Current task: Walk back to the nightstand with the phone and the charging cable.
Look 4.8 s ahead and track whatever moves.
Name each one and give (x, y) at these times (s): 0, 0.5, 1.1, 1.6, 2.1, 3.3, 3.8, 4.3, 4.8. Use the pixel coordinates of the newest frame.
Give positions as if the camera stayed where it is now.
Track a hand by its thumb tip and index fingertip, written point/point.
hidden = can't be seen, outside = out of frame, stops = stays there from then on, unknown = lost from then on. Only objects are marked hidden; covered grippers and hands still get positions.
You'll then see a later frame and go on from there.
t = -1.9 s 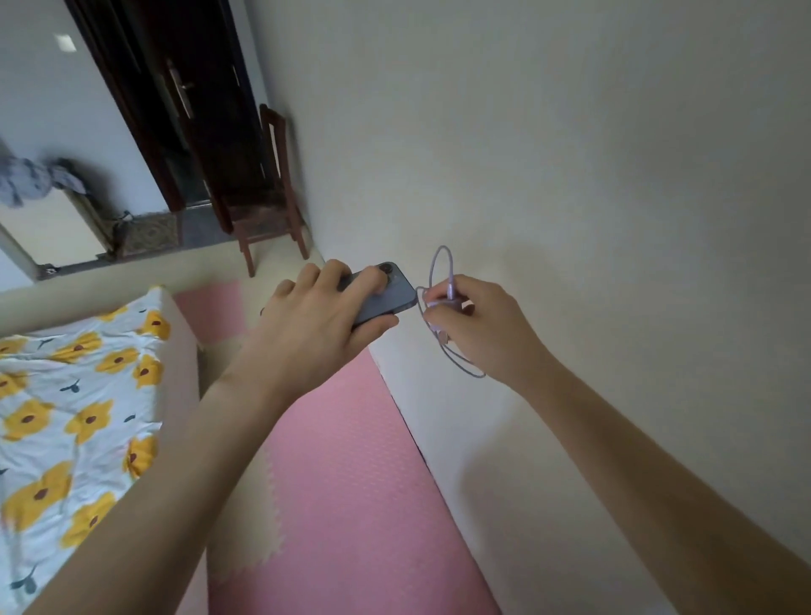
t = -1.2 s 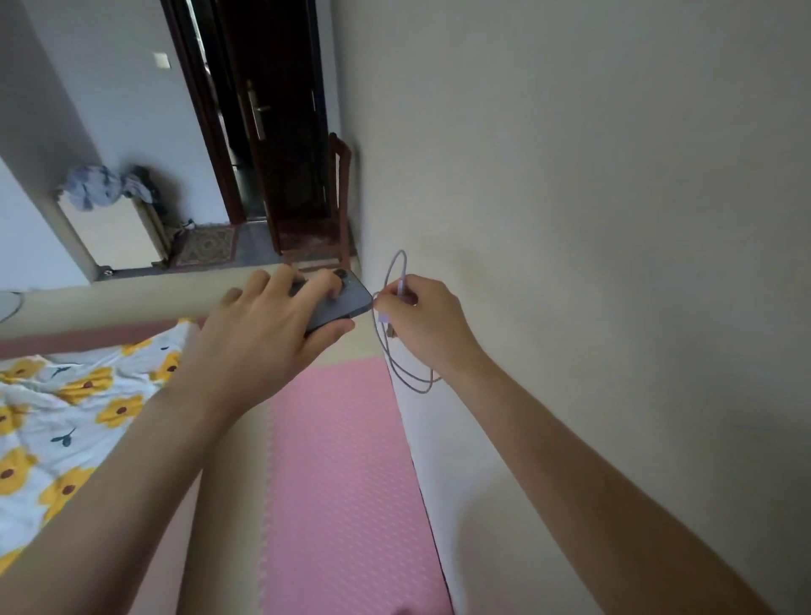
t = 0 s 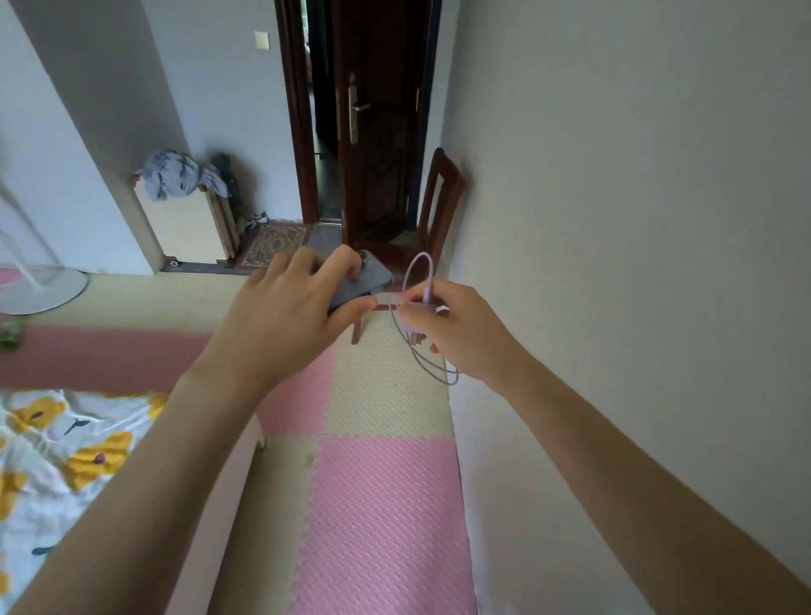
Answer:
blue-gray smartphone: (359, 283) (314, 210) (353, 126) (294, 116) (233, 95) (72, 102) outside outside outside
purple charging cable with plug: (416, 322) (359, 246) (370, 161) (321, 152) (263, 133) (89, 124) outside outside outside
left hand: (372, 303)/(346, 280) (324, 238)/(303, 228) (353, 154)/(334, 149) (299, 143)/(278, 143) (241, 122)/(220, 124) (82, 123)/(57, 130) outside outside outside
right hand: (402, 305)/(399, 312) (349, 228)/(348, 237) (360, 163)/(359, 163) (315, 141)/(314, 149) (254, 119)/(256, 130) (76, 114)/(83, 123) outside outside outside

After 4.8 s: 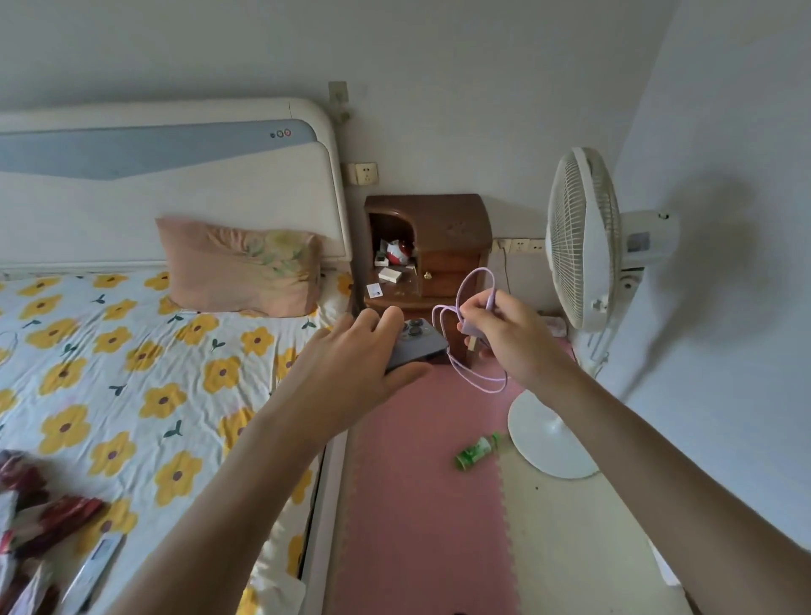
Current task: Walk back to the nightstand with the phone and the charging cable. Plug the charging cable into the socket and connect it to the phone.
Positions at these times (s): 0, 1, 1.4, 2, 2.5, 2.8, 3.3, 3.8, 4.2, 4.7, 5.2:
blue-gray smartphone: (412, 345) (355, 107) (385, 82) (448, 106) (466, 132) (466, 158) (471, 155) (465, 125) stops
purple charging cable with plug: (469, 330) (417, 169) (437, 159) (480, 149) (489, 152) (491, 158) (490, 162) (496, 158) (493, 166) (483, 171) (472, 164)
left hand: (431, 369)/(398, 340) (378, 174)/(363, 170) (406, 166)/(392, 163) (450, 176)/(441, 182) (468, 190)/(467, 194) (463, 203)/(460, 210) (474, 213)/(459, 206) (488, 187)/(482, 183) (478, 160)/(477, 162) (463, 146)/(468, 148) (460, 125)/(463, 127)
right hand: (464, 305)/(458, 319) (416, 155)/(413, 165) (436, 146)/(433, 155) (481, 141)/(480, 150) (489, 146)/(489, 152) (491, 152)/(489, 158) (492, 157)/(488, 161) (501, 150)/(497, 154) (519, 151)/(517, 157) (535, 176)/(529, 177) (532, 197)/(531, 192)

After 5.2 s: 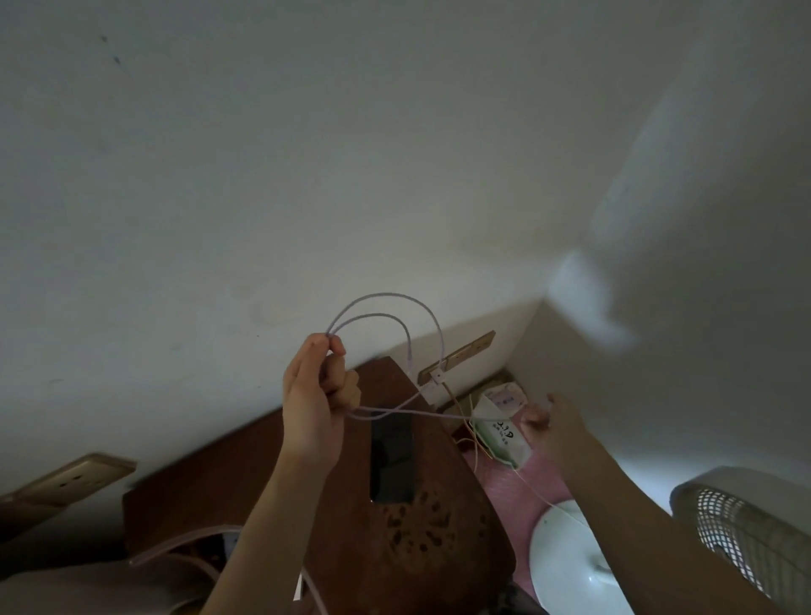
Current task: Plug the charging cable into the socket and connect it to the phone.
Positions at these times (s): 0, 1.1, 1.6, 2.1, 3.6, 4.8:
blue-gray smartphone: (392, 458) (392, 458) (392, 458) (392, 458) (392, 458) (388, 430)
purple charging cable with plug: (399, 408) (468, 371) (465, 370) (465, 358) (460, 354) (464, 382)
right hand: (541, 399)/(545, 403) (465, 362)/(470, 365) (464, 363)/(459, 366) (461, 367)/(467, 372) (460, 356)/(463, 357) (474, 335)/(459, 341)

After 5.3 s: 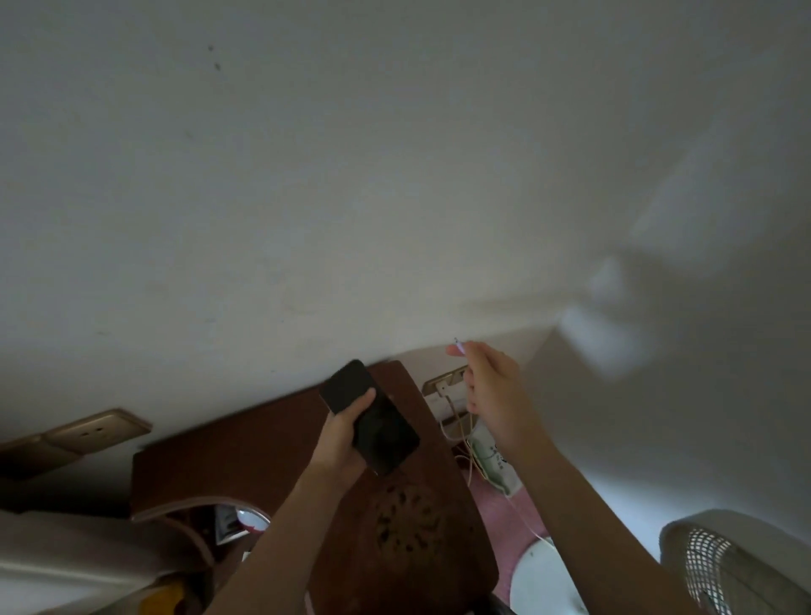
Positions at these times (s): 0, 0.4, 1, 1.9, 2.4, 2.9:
blue-gray smartphone: (373, 418) (340, 380) (343, 391) (368, 435) (392, 459) (391, 457)
purple charging cable with plug: (464, 403) (426, 414) (401, 430) (433, 452) (460, 431) (460, 431)
left hand: (380, 396)/(379, 388) (312, 329)/(348, 338) (267, 361)/(352, 354) (332, 396)/(345, 391) (357, 417)/(374, 416) (366, 418)/(368, 404)
right hand: (465, 344)/(445, 352) (419, 426)/(414, 430) (395, 445)/(382, 452) (380, 490)/(396, 468) (373, 511)/(415, 480) (375, 505)/(419, 468)

